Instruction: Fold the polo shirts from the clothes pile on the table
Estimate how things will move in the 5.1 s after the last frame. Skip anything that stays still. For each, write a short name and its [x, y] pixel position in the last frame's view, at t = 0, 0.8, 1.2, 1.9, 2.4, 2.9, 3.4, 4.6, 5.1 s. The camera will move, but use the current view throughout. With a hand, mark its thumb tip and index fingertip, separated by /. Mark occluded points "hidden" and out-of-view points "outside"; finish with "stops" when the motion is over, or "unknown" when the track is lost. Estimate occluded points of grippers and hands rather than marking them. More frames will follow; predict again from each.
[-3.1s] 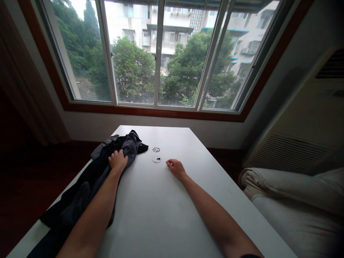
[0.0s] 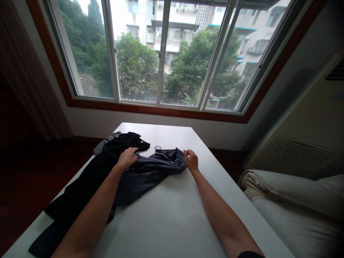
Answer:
gray polo shirt with white-trimmed collar: [146, 175] [147, 177] [147, 177] [148, 177] [155, 175] [156, 174] [156, 174] [175, 122] [177, 148]
pile of black clothes: [89, 181] [89, 181] [89, 181] [89, 181] [89, 181] [97, 172] [114, 155] stops
left hand: [136, 156]/[138, 150] [146, 167]/[142, 167] [142, 157]/[141, 157] [144, 159]/[143, 155] [141, 159]/[142, 159] [142, 152]/[141, 148] [148, 158]/[149, 157] [107, 67]/[111, 69] unknown
right hand: [185, 151]/[185, 156] [181, 155]/[182, 157] [175, 165]/[179, 167] [172, 161]/[174, 166] [190, 157]/[191, 158] [178, 163]/[179, 155] [180, 156]/[181, 150] [250, 87]/[254, 87] unknown

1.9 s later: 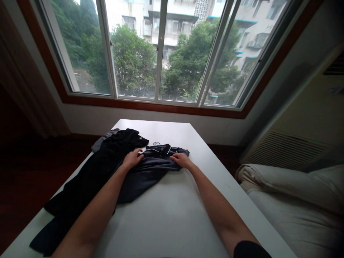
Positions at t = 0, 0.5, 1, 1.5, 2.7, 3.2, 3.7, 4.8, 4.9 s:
gray polo shirt with white-trimmed collar: [147, 173] [154, 171] [155, 170] [155, 170] [174, 117] [176, 143] [180, 177] [169, 190] [168, 189]
pile of black clothes: [88, 181] [88, 181] [91, 172] [112, 152] stops
left hand: [143, 156]/[142, 152] [140, 155]/[141, 156] [141, 149]/[140, 145] [147, 155]/[148, 154] [102, 59]/[105, 61] unknown
right hand: [171, 157]/[173, 162] [188, 153]/[190, 153] [177, 159]/[177, 151] [178, 152]/[180, 146] [250, 80]/[254, 81] unknown

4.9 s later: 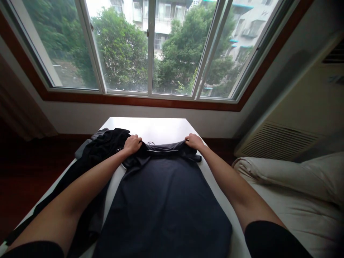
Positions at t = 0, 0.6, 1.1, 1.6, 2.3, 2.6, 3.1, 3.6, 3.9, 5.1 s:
gray polo shirt with white-trimmed collar: [164, 197] [163, 189] [163, 189] [164, 185] [163, 190] [162, 192] [163, 201] [169, 206] [169, 206] [171, 196]
left hand: [142, 142]/[142, 143] [144, 138]/[144, 136] [143, 156]/[143, 150] [174, 203]/[180, 192] [214, 257]/[211, 247] [205, 233]/[204, 238] outside [202, 251]/[202, 250] [168, 192]/[169, 186] [171, 184]/[166, 169]
right hand: [187, 142]/[186, 142] [177, 137]/[178, 136] [184, 142]/[184, 143] [194, 150]/[195, 150] [202, 152]/[202, 153] [214, 198]/[209, 192] [233, 254]/[227, 249] [229, 232]/[227, 233] [192, 170]/[191, 170] [186, 153]/[189, 148]

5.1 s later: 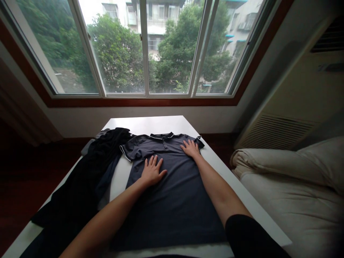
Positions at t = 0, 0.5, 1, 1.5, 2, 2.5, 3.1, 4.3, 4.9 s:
gray polo shirt with white-trimmed collar: [168, 183] [173, 181] [173, 182] [171, 179] [170, 179] [170, 177] [169, 177] [166, 172] [167, 173]
pile of black clothes: [84, 182] [84, 182] [86, 175] [84, 170] [89, 167] stops
left hand: [167, 171]/[162, 159] [175, 172]/[169, 160] [137, 145]/[136, 142] [130, 139]/[127, 137] [144, 145]/[143, 142] [148, 144]/[145, 140] [147, 145]/[143, 139] [184, 214]/[196, 211] [185, 222]/[197, 216]
right hand: [181, 146]/[185, 142] [186, 145]/[188, 141] [188, 146]/[190, 143] [188, 147]/[190, 143] [188, 147]/[189, 142] [187, 143]/[189, 139] [194, 141]/[195, 139] [175, 137]/[176, 133] [176, 137]/[177, 135]

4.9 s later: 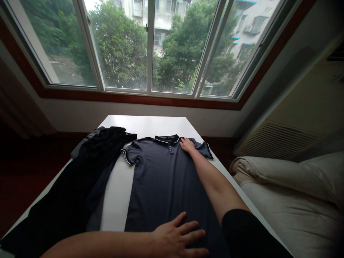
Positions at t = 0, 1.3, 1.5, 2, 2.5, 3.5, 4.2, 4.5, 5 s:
left hand: outside/[208, 254] outside/[177, 248] outside/[177, 248] [164, 252]/[179, 247] [164, 255]/[179, 248] [163, 250]/[180, 246] [163, 251]/[179, 246] [163, 257]/[179, 246] [165, 255]/[180, 246]
right hand: [180, 142]/[180, 139] [147, 143]/[147, 141] [150, 142]/[151, 137] [151, 142]/[153, 137] [161, 137]/[163, 137] [164, 138]/[167, 136] [153, 140]/[156, 135] [167, 134]/[167, 135] [175, 139]/[177, 136]

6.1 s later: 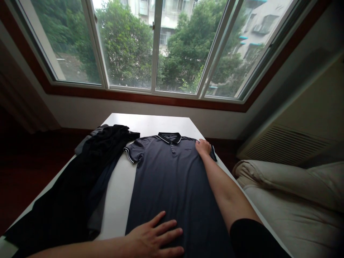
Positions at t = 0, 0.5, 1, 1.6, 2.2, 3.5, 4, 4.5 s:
gray polo shirt with white-trimmed collar: [170, 185] [172, 187] [172, 190] [172, 190] [173, 191] [174, 191] [173, 192] [171, 188]
left hand: outside/[184, 252] outside/[187, 253] outside outside outside outside/[186, 255] [152, 151]/[150, 144] [148, 145]/[144, 139]
right hand: [198, 142]/[199, 141] [212, 148]/[213, 148] [208, 146]/[210, 147] [200, 145]/[199, 149] [205, 146]/[207, 146] [214, 150]/[214, 149] [192, 148]/[193, 144] [190, 145]/[192, 141]

